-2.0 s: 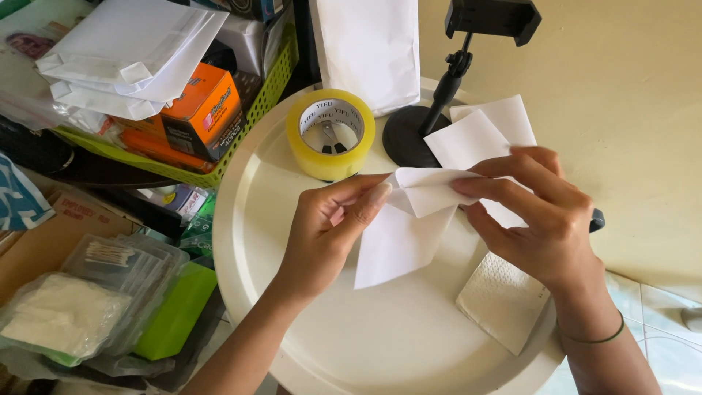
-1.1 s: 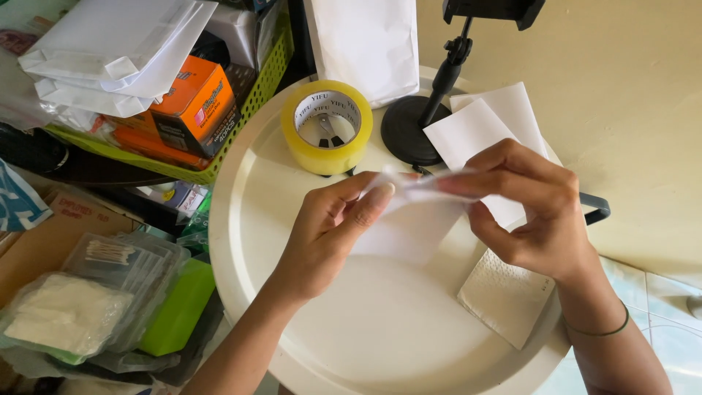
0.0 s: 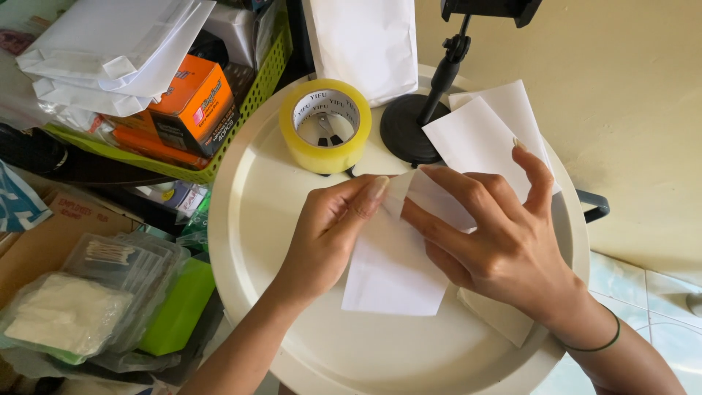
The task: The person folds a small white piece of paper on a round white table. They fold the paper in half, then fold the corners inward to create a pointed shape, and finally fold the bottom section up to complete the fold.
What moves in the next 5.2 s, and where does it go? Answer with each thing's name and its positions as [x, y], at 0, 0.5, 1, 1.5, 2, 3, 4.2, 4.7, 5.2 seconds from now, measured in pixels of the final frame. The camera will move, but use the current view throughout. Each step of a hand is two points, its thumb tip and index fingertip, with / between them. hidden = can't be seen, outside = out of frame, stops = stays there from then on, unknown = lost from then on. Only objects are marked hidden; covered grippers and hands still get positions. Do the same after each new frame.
small folded white paper: [397, 248] [402, 221] [403, 223] [400, 227] [403, 227] [398, 213] [405, 250] [406, 249] [405, 220]
left hand: [382, 185]/[370, 225] [349, 174]/[380, 173] [377, 189]/[388, 200] [361, 173]/[341, 180] [375, 181]/[383, 172] [371, 186]/[387, 181] [401, 209]/[379, 169] [412, 221]/[386, 185] [394, 194]/[381, 160]
right hand: [432, 213]/[407, 205] [486, 183]/[456, 166] [465, 175]/[459, 170] [440, 165]/[466, 162] [437, 175]/[431, 155] [433, 187]/[432, 159] [394, 179]/[398, 183] [393, 169]/[421, 199] [412, 167]/[434, 183]

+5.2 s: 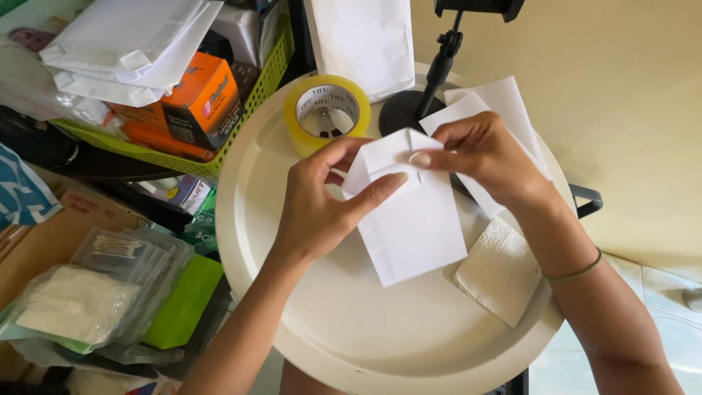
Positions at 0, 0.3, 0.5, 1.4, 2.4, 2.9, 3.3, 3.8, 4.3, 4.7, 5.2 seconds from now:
small folded white paper: [407, 208] [400, 230] [384, 232] [379, 266] [345, 242] [349, 237] [353, 235] [352, 230] stops
left hand: [397, 181]/[384, 152] [396, 158]/[387, 167] [366, 150]/[370, 170] [311, 308]/[351, 286] [368, 359]/[352, 290] [365, 359]/[353, 290] [359, 355]/[350, 288] [359, 361]/[347, 290] [357, 341]/[348, 282] [373, 345]/[355, 282] [382, 338]/[356, 279]
right hand: [414, 159]/[434, 174] [396, 190]/[400, 186] [390, 194]/[388, 187] [351, 228]/[341, 244] [394, 295]/[375, 286] [382, 303]/[378, 290] [385, 304]/[377, 289] [372, 279]/[374, 279] [375, 279]/[381, 284] [377, 278]/[380, 277] [396, 274]/[406, 281]

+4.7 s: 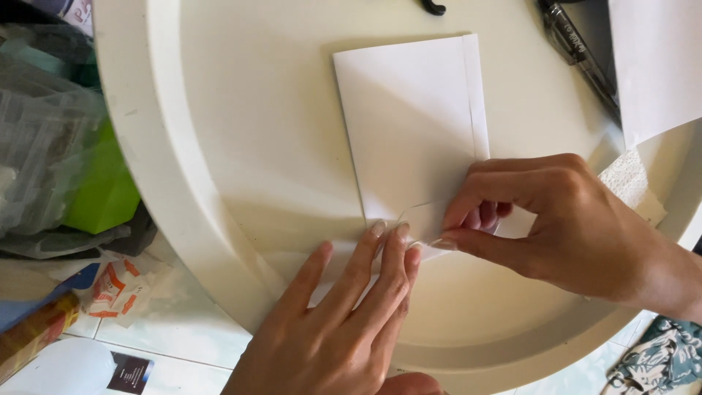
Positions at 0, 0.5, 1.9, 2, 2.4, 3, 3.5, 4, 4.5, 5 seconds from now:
small folded white paper: [414, 140] [413, 142] [416, 147] [414, 145] [410, 137] [407, 140] [385, 184] [422, 229] [486, 226] [507, 301]
left hand: [449, 381]/[412, 250] [448, 346]/[409, 239] [478, 367]/[425, 254] [478, 364]/[425, 251] [472, 350]/[426, 249] [472, 350]/[427, 251] outside/[474, 303] [464, 362]/[413, 242] outside/[498, 294] [454, 374]/[414, 258]
right hand: [445, 241]/[449, 238] [473, 232]/[484, 242] [481, 235]/[491, 233] [465, 282]/[473, 218] [469, 315]/[467, 216] [465, 342]/[464, 237] [508, 269]/[507, 184] [531, 202]/[521, 167] [514, 166]/[502, 121] [469, 249]/[437, 232]

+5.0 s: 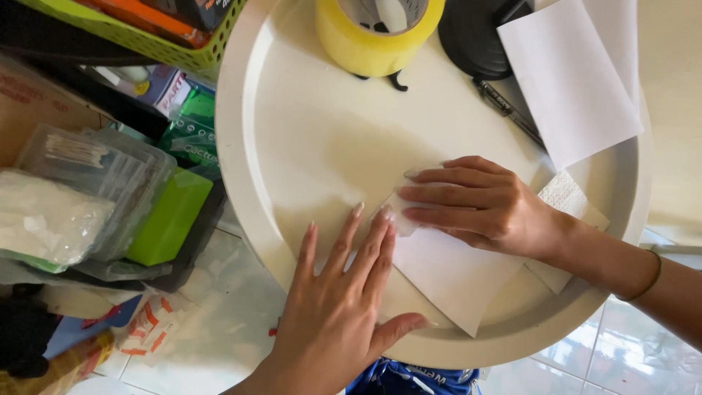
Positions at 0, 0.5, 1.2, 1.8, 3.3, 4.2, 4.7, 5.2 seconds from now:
small folded white paper: [454, 255] [442, 264] [435, 270] [431, 269] [423, 264] [425, 268] stops
left hand: [427, 315]/[392, 229] [411, 327]/[377, 239] [399, 322]/[371, 242] [398, 319]/[370, 236] [395, 289]/[364, 225] [360, 262]/[360, 233] [365, 248]/[365, 230] [368, 290]/[346, 247]
right hand: [428, 224]/[406, 213] [391, 231]/[393, 222] [405, 221]/[396, 218] [387, 220]/[389, 218] [377, 206]/[385, 208] [378, 204]/[389, 207] stops

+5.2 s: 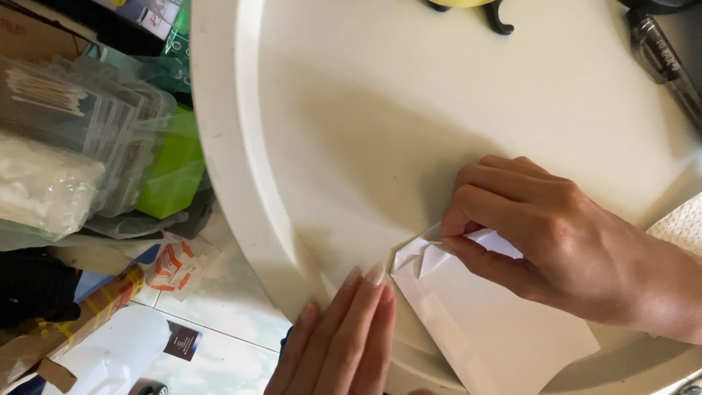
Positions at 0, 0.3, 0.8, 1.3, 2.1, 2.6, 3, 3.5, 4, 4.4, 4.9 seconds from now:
small folded white paper: [494, 313] [497, 316] [489, 300] [495, 298] [495, 298] [497, 302] [506, 294] [504, 287] stops
small piece of clear tape: hidden hidden hidden hidden hidden hidden hidden hidden outside outside [486, 309]
left hand: [426, 390]/[389, 288] [482, 394]/[437, 267] outside/[426, 261] [485, 378]/[426, 254] [475, 374]/[430, 280] [471, 365]/[430, 271] outside/[415, 297] [107, 217]/[171, 167] outside outside outside
right hand: [445, 233]/[464, 240] [443, 236]/[461, 243] [498, 238]/[503, 237] [492, 223]/[509, 227] [513, 273]/[500, 209] [508, 313]/[519, 202] [465, 361]/[449, 268] [468, 375]/[436, 291] [480, 394]/[452, 323] outside/[492, 338] [507, 333]/[509, 329]

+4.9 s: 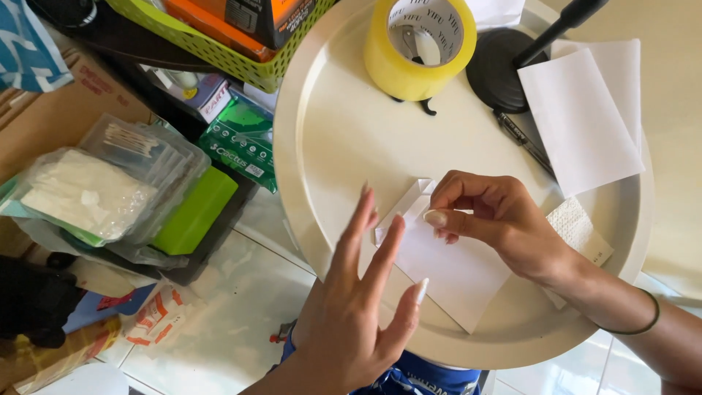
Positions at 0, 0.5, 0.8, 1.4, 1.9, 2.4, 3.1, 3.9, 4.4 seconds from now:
small folded white paper: [445, 256] [450, 254] [450, 253] [447, 256] [447, 256] [443, 255] [442, 255] [434, 269] [408, 224]
small piece of clear tape: [422, 212] [408, 210] [404, 206] [403, 208] [404, 208] [405, 210] hidden hidden hidden
left hand: [420, 288]/[401, 216] [427, 290]/[388, 226] [432, 291]/[390, 221] [430, 282]/[390, 233] [432, 286]/[398, 225] [442, 291]/[400, 221] [437, 304]/[399, 225] [423, 304]/[388, 228] [449, 321]/[386, 245]
right hand: [432, 220]/[435, 225] [418, 205]/[418, 213] [413, 202]/[421, 211] [414, 197]/[421, 209] [407, 196]/[420, 208] [426, 194]/[423, 205] [415, 253]/[391, 207] [411, 255]/[402, 198] [430, 225]/[446, 177]

